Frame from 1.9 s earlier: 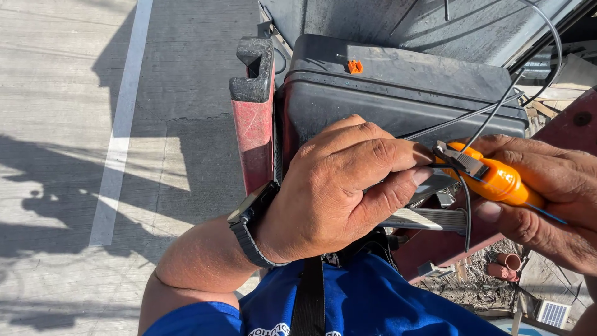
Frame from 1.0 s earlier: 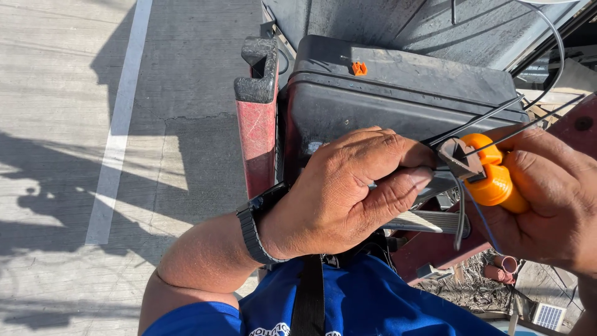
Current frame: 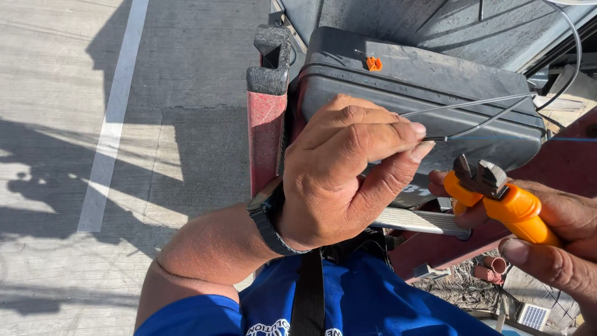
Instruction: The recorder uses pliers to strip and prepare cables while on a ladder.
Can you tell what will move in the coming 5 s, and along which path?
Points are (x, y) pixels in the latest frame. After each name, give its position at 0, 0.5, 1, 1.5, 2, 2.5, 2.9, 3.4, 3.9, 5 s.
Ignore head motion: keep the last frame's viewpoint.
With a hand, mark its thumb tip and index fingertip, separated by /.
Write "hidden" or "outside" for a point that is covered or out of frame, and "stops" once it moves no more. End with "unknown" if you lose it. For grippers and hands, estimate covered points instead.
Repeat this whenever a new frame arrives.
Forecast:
orange-handled cutting pliers: (499, 199) (496, 199) (498, 199) (491, 193) (486, 197) (486, 200) (487, 200) (548, 143) (454, 57) (454, 58)
thin black fiber optic cable: (448, 106) (438, 99) (434, 102) (429, 106) (432, 107) (433, 108) (428, 109) (446, 116) (463, 127) (424, 98)
left hand: (417, 149)/(405, 133) (434, 182)/(447, 164) (426, 182)/(449, 165) (429, 184)/(444, 168) (442, 192)/(433, 169) (428, 186)/(439, 167) (429, 189)/(439, 170) (427, 171)/(419, 150) (417, 131)/(403, 117) (349, 84)/(363, 81)
right hand: (505, 240)/(468, 206) (495, 237)/(465, 185) (500, 235)/(474, 189) (477, 224)/(455, 174) (482, 233)/(448, 201) (477, 238)/(455, 211) (478, 233)/(459, 213) (542, 170)/(527, 176) (453, 88)/(468, 18) (453, 99)/(461, 27)

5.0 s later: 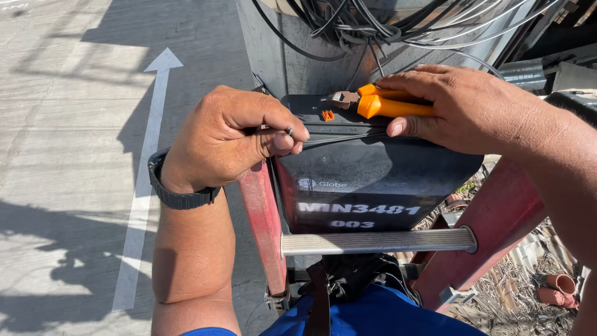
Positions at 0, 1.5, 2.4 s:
orange-handled cutting pliers: (384, 103) (346, 145) (338, 153)
thin black fiber optic cable: (345, 137) (285, 147) (286, 153)
left hand: (290, 137)/(298, 134) (286, 158)/(289, 151) (284, 159)/(285, 153)
right hand: (391, 132)/(386, 80) (363, 154)/(331, 98) (363, 181)/(372, 137)

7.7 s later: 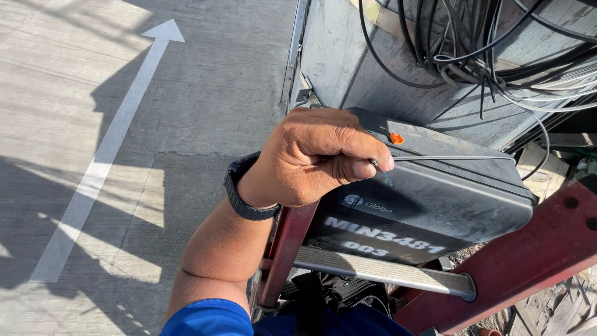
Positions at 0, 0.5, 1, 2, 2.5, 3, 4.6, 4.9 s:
orange-handled cutting pliers: hidden hidden hidden (509, 143) (515, 155) (386, 139) (411, 145) (411, 145)
thin black fiber optic cable: (438, 158) (424, 153) (414, 134) (423, 142) (424, 143) (387, 150) (414, 156) (422, 173)
small green fiber connector: hidden hidden hidden (458, 164) (452, 166) hidden hidden (402, 257)
left hand: (376, 174)/(381, 167) (366, 176)/(369, 171) (354, 147)/(353, 146) (369, 159)/(372, 151) (359, 148)/(362, 142) (364, 158)/(365, 151) (379, 164)/(371, 150) (422, 235)/(405, 207)

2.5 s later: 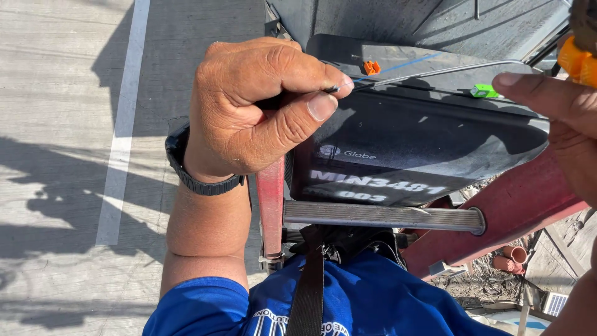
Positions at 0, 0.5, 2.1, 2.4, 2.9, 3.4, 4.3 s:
orange-handled cutting pliers: (580, 62) (384, 73) (419, 75) stops
thin black fiber optic cable: (420, 76) (370, 94) (408, 97) (421, 120) (394, 97) (365, 82) (356, 90)
small green fiber connector: (484, 91) hidden hidden (415, 213) (405, 206) (396, 217) (383, 213)
left hand: (331, 98)/(333, 89) (339, 110)/(339, 100) (354, 119)/(345, 98) (419, 204)/(397, 169) (359, 75)/(360, 58) (305, 59)/(313, 47) (239, 87)/(215, 59)
right hand: (515, 89)/(512, 75) (409, 95)/(386, 28) unknown

